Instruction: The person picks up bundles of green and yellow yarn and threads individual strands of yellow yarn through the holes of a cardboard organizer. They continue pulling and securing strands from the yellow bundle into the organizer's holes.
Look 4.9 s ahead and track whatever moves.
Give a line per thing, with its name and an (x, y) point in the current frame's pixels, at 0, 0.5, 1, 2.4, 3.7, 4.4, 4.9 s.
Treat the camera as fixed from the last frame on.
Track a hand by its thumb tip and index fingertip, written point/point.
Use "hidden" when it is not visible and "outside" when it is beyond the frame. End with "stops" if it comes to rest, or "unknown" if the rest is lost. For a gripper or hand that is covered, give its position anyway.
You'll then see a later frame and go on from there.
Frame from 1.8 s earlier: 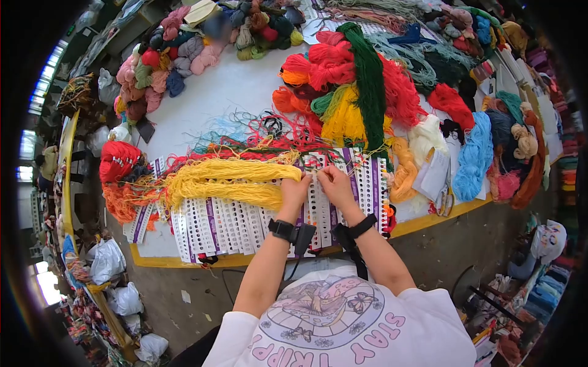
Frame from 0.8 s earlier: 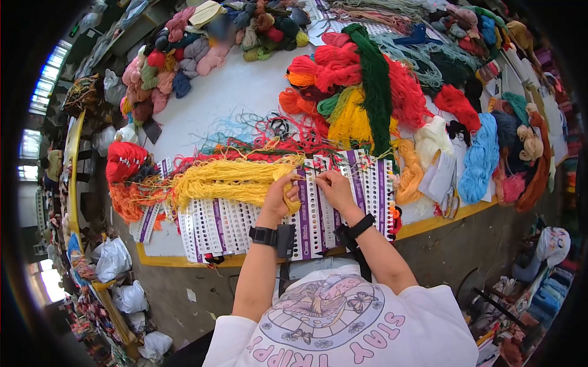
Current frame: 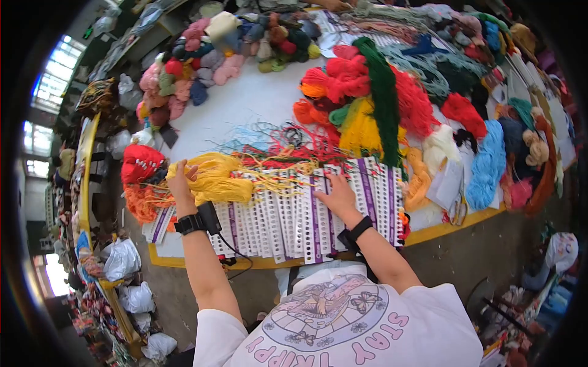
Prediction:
light yellow yarn bundle: (211, 178) (225, 184) (243, 179) (264, 175) (247, 181) (241, 183) (240, 181)
left hand: (185, 162)/(192, 162) (250, 156)/(278, 152) (212, 162)/(218, 161) (329, 177)/(329, 181) (287, 159)/(309, 158) (292, 167)/(297, 161) (292, 164)/(297, 161)
right hand: (318, 193)/(330, 176) (274, 169)/(271, 168) (392, 155)/(384, 152) (337, 180)/(338, 178) (305, 176)/(303, 176) (307, 169)/(303, 170) (304, 173)/(302, 173)

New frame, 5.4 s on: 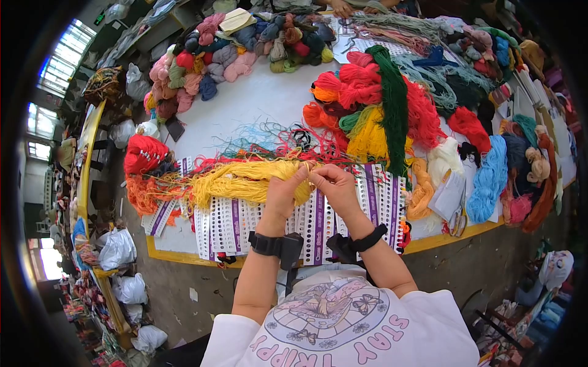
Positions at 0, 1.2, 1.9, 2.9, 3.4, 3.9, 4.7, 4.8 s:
light yellow yarn bundle: (250, 181) (235, 178) (271, 178) (275, 177) (269, 177) (235, 155) (269, 170) (301, 175)
left hand: (302, 166)/(307, 162) (198, 168)/(202, 165) (336, 187)/(335, 188) (333, 175)/(335, 177) (277, 154)/(279, 159) (257, 142)/(265, 138) (300, 137)/(330, 132) (318, 154)/(343, 149)
right hand: (313, 176)/(312, 175) (456, 184)/(452, 183) (352, 186)/(352, 186) (354, 187)/(355, 185) (357, 181)/(355, 179) (370, 155)/(372, 151) (342, 175)/(338, 168) (337, 180)/(333, 173)

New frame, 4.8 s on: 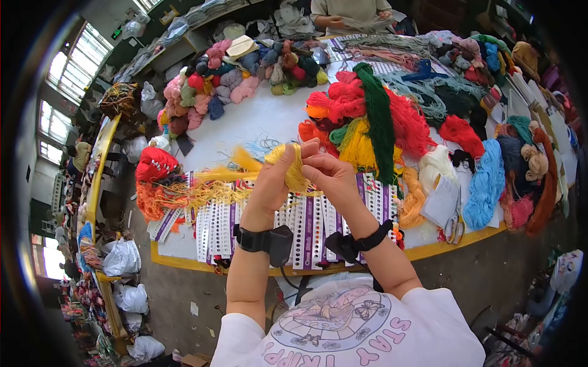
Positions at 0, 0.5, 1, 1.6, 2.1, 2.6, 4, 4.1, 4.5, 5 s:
light yellow yarn bundle: (274, 163) (266, 174) (269, 169) (268, 168) (271, 168) (244, 178) (296, 172) (297, 172) (296, 170) (270, 171)
left hand: (286, 144)/(311, 143) (296, 159)/(313, 158) (297, 163)/(304, 158) (294, 166)/(299, 162) (299, 166)/(304, 162) (189, 180)/(193, 177) (338, 196)/(337, 199) (340, 197)/(338, 199) (326, 187)/(328, 188) (238, 165)/(242, 167)
right hand: (307, 169)/(305, 165) (311, 172)/(308, 171) (307, 174)/(307, 172) (311, 171)/(310, 172) (311, 176)/(312, 176) (481, 180)/(477, 183) (349, 197)/(351, 196) (349, 198)/(350, 197) (349, 198)/(351, 198) (350, 192)/(351, 193)

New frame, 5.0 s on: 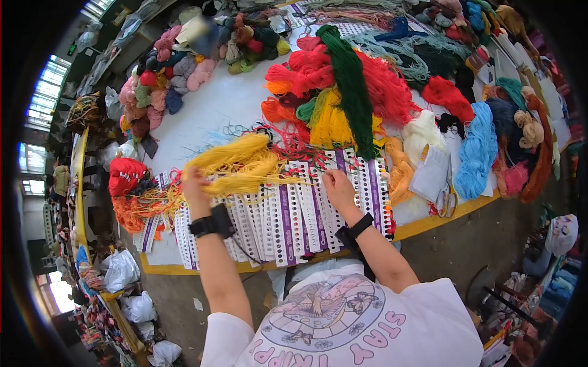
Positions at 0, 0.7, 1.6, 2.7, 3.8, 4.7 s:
light yellow yarn bundle: (234, 165) (205, 173) (237, 169) (271, 164) (269, 162) (254, 157)
left hand: (197, 166)/(203, 167) (222, 163)/(249, 152) (228, 167)/(232, 166) (323, 176)/(317, 178) (256, 159)/(260, 164) (272, 158)/(280, 150)
right hand: (327, 175)/(328, 175) (248, 166)/(247, 169) (300, 151)/(291, 150) (333, 169)/(334, 172) (322, 181)/(331, 168) (287, 163)/(285, 164)

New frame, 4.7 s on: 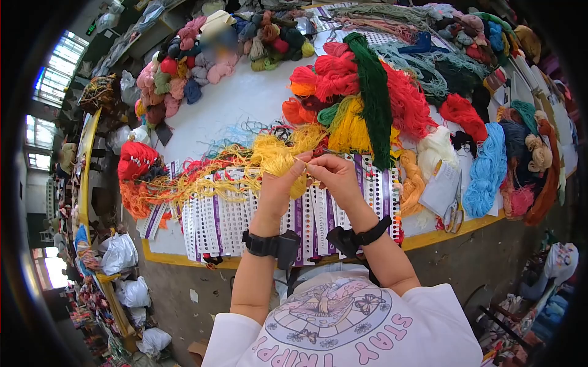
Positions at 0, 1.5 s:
light yellow yarn bundle: (278, 156) (258, 161)
left hand: (296, 159)/(304, 152) (185, 179)/(189, 161)
right hand: (311, 166)/(308, 166) (475, 183)/(473, 181)

